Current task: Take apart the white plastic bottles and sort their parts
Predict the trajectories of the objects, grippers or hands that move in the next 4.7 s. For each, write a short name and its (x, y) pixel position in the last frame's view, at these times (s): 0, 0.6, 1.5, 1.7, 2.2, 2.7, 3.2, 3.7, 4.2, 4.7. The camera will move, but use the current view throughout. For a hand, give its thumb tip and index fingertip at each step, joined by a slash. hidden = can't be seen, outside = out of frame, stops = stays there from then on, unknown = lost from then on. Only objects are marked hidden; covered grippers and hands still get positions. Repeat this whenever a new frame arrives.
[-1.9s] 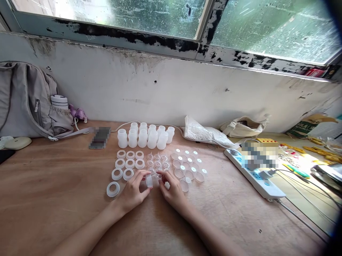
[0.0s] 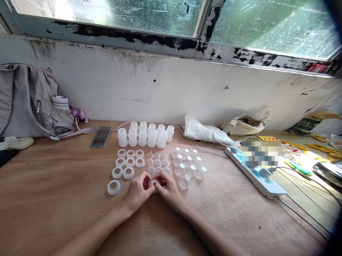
right hand: (156, 183)/(153, 180) (156, 181)/(150, 178) (155, 178)/(151, 173) (155, 178)/(150, 176) (155, 179)/(149, 175) (155, 179)/(149, 176) (155, 180)/(149, 177) (153, 179)/(152, 181) stops

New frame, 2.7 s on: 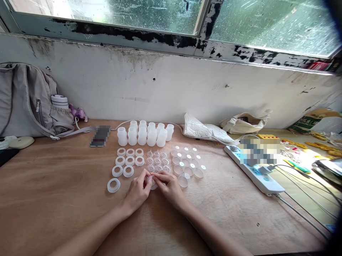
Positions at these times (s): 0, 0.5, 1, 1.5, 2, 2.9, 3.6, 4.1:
white screw ring: (153, 183) (153, 183) (152, 182) (153, 183) (153, 183) (153, 183) (145, 178) (148, 183)
clear silicone nipple: (153, 181) (153, 181) (152, 181) (153, 182) (153, 182) (153, 181) (147, 177) (151, 180)
left hand: (152, 178)/(152, 181) (151, 178)/(151, 181) (151, 177)/(151, 180) (151, 179)/(151, 181) (151, 179)/(151, 179) (151, 180)/(153, 179) (146, 180)/(149, 174) (150, 180)/(151, 174)
right hand: (154, 177)/(149, 174) (154, 178)/(149, 175) (152, 177)/(152, 179) (152, 178)/(153, 181) (153, 178)/(153, 179) (155, 179)/(154, 180) (155, 181)/(151, 176) (155, 177)/(154, 176)

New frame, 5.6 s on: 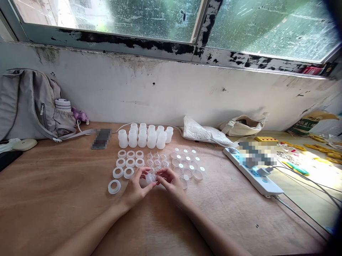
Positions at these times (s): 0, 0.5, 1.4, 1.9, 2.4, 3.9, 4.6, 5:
white screw ring: (150, 178) (153, 174) (158, 170) (157, 175) (156, 177) (156, 179) (155, 180) (154, 182)
clear silicone nipple: (154, 176) (158, 174) (164, 170) (162, 174) (161, 176) (161, 178) stops
white plastic bottle: (123, 139) (123, 139) (125, 144) (144, 183) (143, 184) (143, 186) (139, 189) (139, 190)
left hand: (154, 183)/(152, 170) (136, 154)/(133, 147) (130, 149)/(126, 140) (144, 187)/(147, 173) (144, 189)/(148, 174) (145, 190)/(148, 175) (147, 185)/(149, 181) (147, 186)/(149, 183)
right hand: (158, 177)/(158, 173) (160, 173)/(161, 172) (167, 171)/(167, 172) (166, 172)/(165, 173) (163, 174)/(163, 176) (161, 174)/(163, 178) (162, 177)/(162, 175) (161, 177)/(162, 177)

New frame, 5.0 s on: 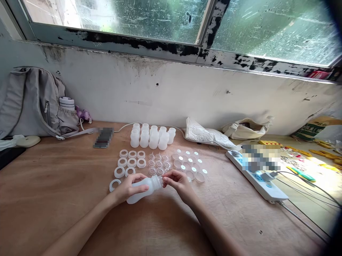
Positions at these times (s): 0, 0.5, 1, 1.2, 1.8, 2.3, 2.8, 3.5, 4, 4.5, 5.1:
white screw ring: (157, 183) (157, 184) (158, 183) (158, 184) (159, 183) (164, 188) (166, 192) (155, 183) (152, 179) (154, 180) (159, 192)
clear silicone nipple: (162, 181) (162, 181) (163, 180) (163, 181) (165, 181) (169, 186) (172, 189) (161, 182) (158, 176) (160, 178) (164, 192)
white plastic bottle: (141, 191) (141, 191) (143, 195) (143, 197) (148, 190) (153, 194) (154, 205) (145, 186) (143, 182) (143, 183) (147, 195)
clear plastic cap: hidden hidden hidden hidden (184, 185) (184, 185) (184, 185) (184, 185) (179, 172) (162, 179) (165, 193)
left hand: (149, 187)/(151, 183) (150, 189)/(151, 184) (150, 183)/(153, 189) (151, 184)/(154, 193) (156, 195)/(156, 183) (161, 204)/(160, 193) (164, 210)/(163, 205) (149, 191)/(150, 177) (147, 187)/(148, 173) (147, 189)/(148, 174) (150, 204)/(154, 186)
right hand: (164, 178)/(164, 178) (163, 176)/(167, 184) (164, 183)/(160, 170) (163, 187)/(158, 176) (156, 184)/(161, 184) (159, 183)/(163, 187) (164, 187)/(164, 190) (189, 176)/(183, 172) (176, 167)/(178, 167) (163, 177)/(163, 177) (163, 179)/(165, 191)

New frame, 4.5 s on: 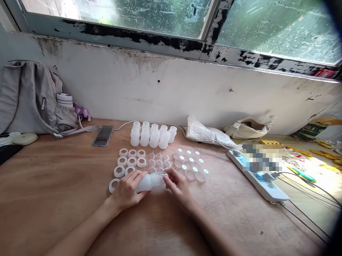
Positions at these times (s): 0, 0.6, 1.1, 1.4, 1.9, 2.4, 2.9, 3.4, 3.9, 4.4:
white screw ring: (155, 181) (160, 193) (163, 190) (145, 165) (117, 130) (124, 130) stops
white screw ring: (114, 186) (114, 186) (114, 186) (114, 186) (114, 186) (114, 186) (115, 185) (146, 172) (155, 178) (155, 177)
clear silicone nipple: (161, 179) (166, 193) (170, 188) (146, 158) (114, 126) (124, 126) stops
clear silicone nipple: (168, 171) (168, 171) (168, 171) (168, 171) (168, 171) (168, 171) (168, 171) (171, 172) (170, 171) (160, 180)
white plastic bottle: (144, 183) (147, 195) (152, 195) (143, 183) (122, 135) (125, 137) stops
clear plastic cap: (163, 179) (167, 194) (169, 189) (146, 157) (114, 126) (124, 126) stops
left hand: (147, 189)/(149, 173) (150, 204)/(154, 186) (157, 203)/(157, 186) (150, 181)/(147, 171) (126, 138)/(122, 133) (128, 142)/(121, 131) (121, 190)/(119, 176) (148, 176)/(149, 165) (159, 184)/(154, 172) (159, 183)/(155, 171)
right hand: (164, 177)/(164, 177) (164, 179)/(166, 192) (169, 171)/(168, 187) (169, 168)/(164, 185) (166, 169)/(161, 185) (168, 166)/(165, 179) (171, 174)/(174, 164) (171, 173)/(170, 170) (167, 173)/(169, 168) (161, 182)/(157, 173)

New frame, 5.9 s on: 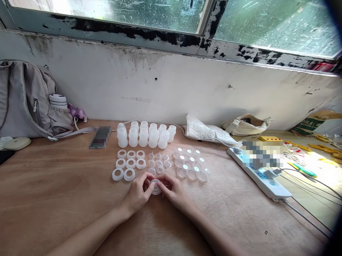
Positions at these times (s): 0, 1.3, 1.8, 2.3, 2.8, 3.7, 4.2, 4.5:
left hand: (155, 184)/(156, 180) (155, 181)/(154, 179) (156, 180)/(156, 180) (155, 184)/(153, 187) (156, 180)/(156, 176) (156, 182)/(155, 182) (156, 184)/(154, 184) (155, 181)/(154, 181)

